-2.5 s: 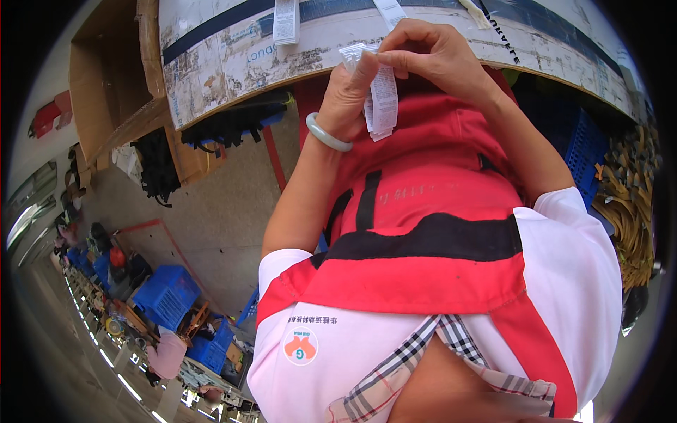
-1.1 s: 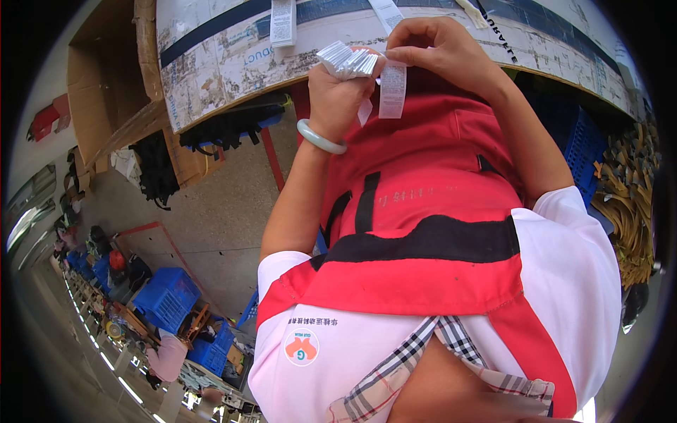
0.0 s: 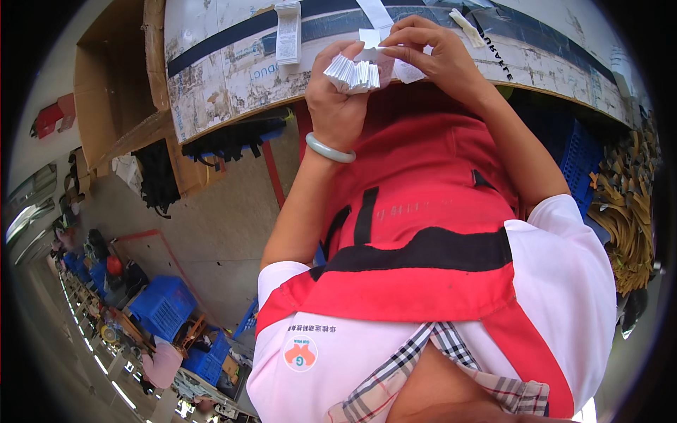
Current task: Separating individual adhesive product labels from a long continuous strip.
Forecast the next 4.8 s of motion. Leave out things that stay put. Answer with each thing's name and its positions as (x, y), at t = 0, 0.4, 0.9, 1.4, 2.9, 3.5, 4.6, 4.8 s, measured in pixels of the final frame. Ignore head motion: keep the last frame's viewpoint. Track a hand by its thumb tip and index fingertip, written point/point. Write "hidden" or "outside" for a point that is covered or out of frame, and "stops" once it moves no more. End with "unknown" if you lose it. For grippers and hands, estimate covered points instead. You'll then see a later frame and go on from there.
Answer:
white printed label: (389, 53) (388, 89) (386, 79) (401, 114) hidden hidden hidden hidden
white printed label: hidden hidden hidden (392, 41) (392, 53) (391, 52) (388, 101) (378, 119)
left hand: (367, 69)/(359, 48) (369, 89)/(371, 67) (372, 93)/(373, 72) (376, 84)/(373, 76) (366, 80)/(366, 59) (370, 74)/(365, 55) (376, 88)/(374, 78) (366, 80)/(373, 78)
right hand: (394, 50)/(387, 42) (394, 68)/(389, 58) (395, 74)/(389, 66) (403, 101)/(403, 105) (398, 40)/(396, 33) (412, 23)/(409, 19) (394, 75)/(392, 71) (386, 92)/(386, 91)

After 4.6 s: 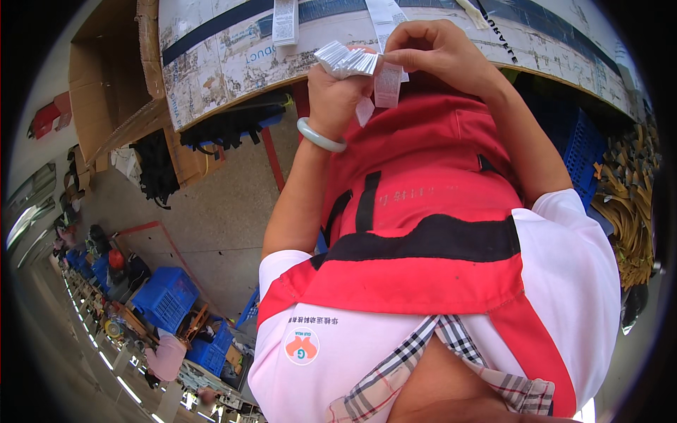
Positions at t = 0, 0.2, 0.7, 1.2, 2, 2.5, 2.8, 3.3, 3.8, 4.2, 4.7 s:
bundle of folded white labels: (347, 60) (342, 60) (353, 68) (344, 57) (344, 67) (344, 70) (343, 69) (354, 76) (371, 85) (380, 91) (345, 41)
white printed label: (388, 80) (378, 98) hidden hidden hidden hidden hidden hidden hidden hidden hidden
white printed label: hidden (384, 16) (387, 41) (381, 53) (383, 77) (383, 71) (397, 106) (374, 117) hidden hidden hidden
left hand: (375, 67)/(373, 57) (365, 59)/(372, 58) (383, 73)/(381, 68) (372, 63)/(365, 47) (367, 74)/(368, 59) (368, 76)/(369, 59) (374, 75)/(374, 66) (381, 77)/(385, 75) (394, 99)/(396, 92) (412, 106)/(409, 106) (377, 44)/(378, 43)
right hand: (394, 53)/(391, 49) (385, 70)/(386, 69) (389, 25)/(389, 14) (387, 50)/(382, 44) (387, 60)/(384, 57) (388, 65)/(384, 62) (393, 71)/(393, 72) (384, 71)/(379, 65) (395, 107)/(364, 57) (390, 86)/(392, 84) (465, 7)/outside

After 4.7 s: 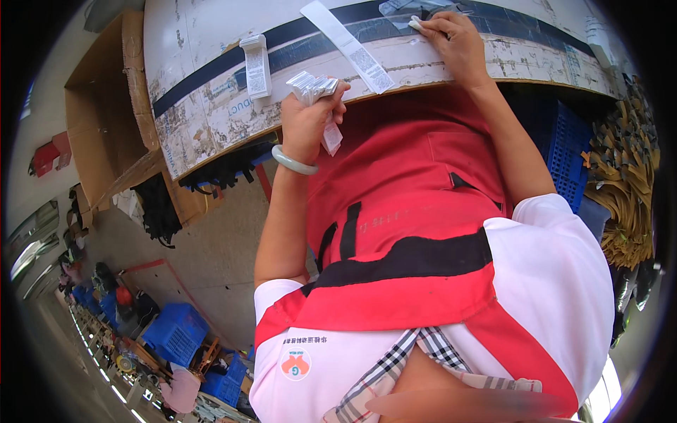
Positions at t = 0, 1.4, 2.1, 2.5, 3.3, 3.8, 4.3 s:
bundle of folded white labels: (313, 88) (314, 100) (311, 106) (310, 106) (317, 103) (319, 94) (312, 96)
white printed label: (348, 45) (348, 105) (343, 106) (360, 133) hidden hidden hidden
white printed label: hidden hidden (335, 62) (335, 62) (352, 67) (352, 80) (337, 99)
left hand: (342, 86)/(343, 85) (335, 106)/(332, 86) (338, 102)/(333, 93) (340, 104)/(340, 100) (347, 105)/(346, 95) (340, 94)/(329, 76) (330, 98)/(327, 80)
right hand: (424, 29)/(421, 14) (353, 85)/(347, 76) (353, 94)/(351, 85) (365, 118)/(364, 118) (352, 56)/(350, 48) (356, 68)/(351, 60) (348, 82)/(341, 76)

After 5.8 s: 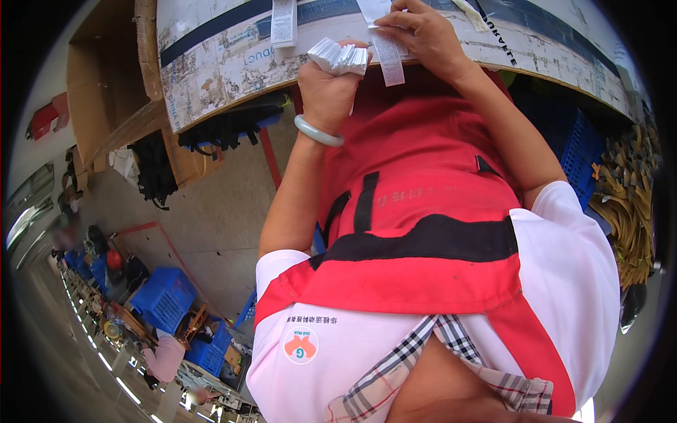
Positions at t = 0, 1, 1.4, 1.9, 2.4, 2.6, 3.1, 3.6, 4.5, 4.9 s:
bundle of folded white labels: (338, 58) (339, 64) (339, 66) (341, 67) (337, 63) (351, 65) (350, 67) (341, 55) (339, 64) (342, 65)
white printed label: (385, 44) (378, 65) (380, 73) (381, 72) (380, 107) (374, 103) hidden hidden hidden hidden
white printed label: hidden (386, 18) (386, 18) (386, 18) (386, 18) (386, 18) (395, 29) (384, 60) (379, 77) (382, 80)
left hand: (366, 62)/(365, 50) (364, 66)/(363, 53) (370, 65)/(368, 56) (371, 67)/(372, 59) (359, 58)/(374, 62) (376, 68)/(388, 64) (381, 75)/(377, 67) (362, 60)/(365, 45) (360, 73)/(367, 54) (365, 69)/(370, 55)
right hand: (384, 31)/(384, 24) (389, 56)/(382, 50) (388, 58)/(383, 51) (389, 60)/(382, 57) (382, 78)/(383, 80) (378, 62)/(375, 60) (394, 13)/(391, 1) (387, 45)/(381, 39) (388, 55)/(383, 51) (392, 58)/(388, 53)

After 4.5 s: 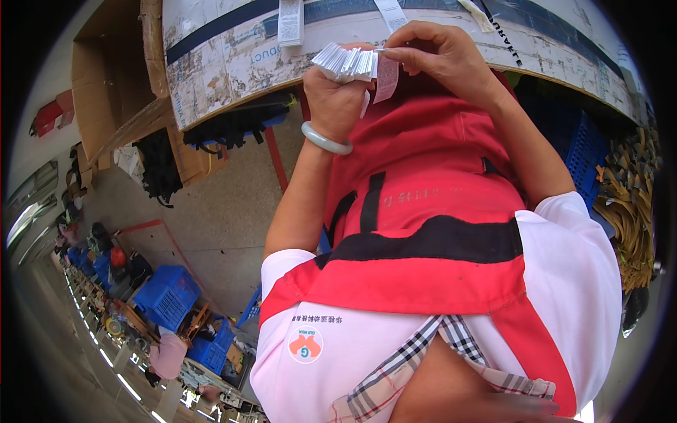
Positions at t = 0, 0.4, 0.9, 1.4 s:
bundle of folded white labels: (346, 63) (349, 65) (357, 66) (360, 69)
white printed label: (386, 76) (389, 80) (387, 100) (382, 106)
left hand: (367, 73)/(374, 54) (371, 69)/(377, 55) (362, 59)/(389, 66) (386, 67)/(392, 65)
right hand: (394, 55)/(389, 51) (399, 58)/(394, 53) (385, 65)/(386, 65) (393, 67)/(384, 54)

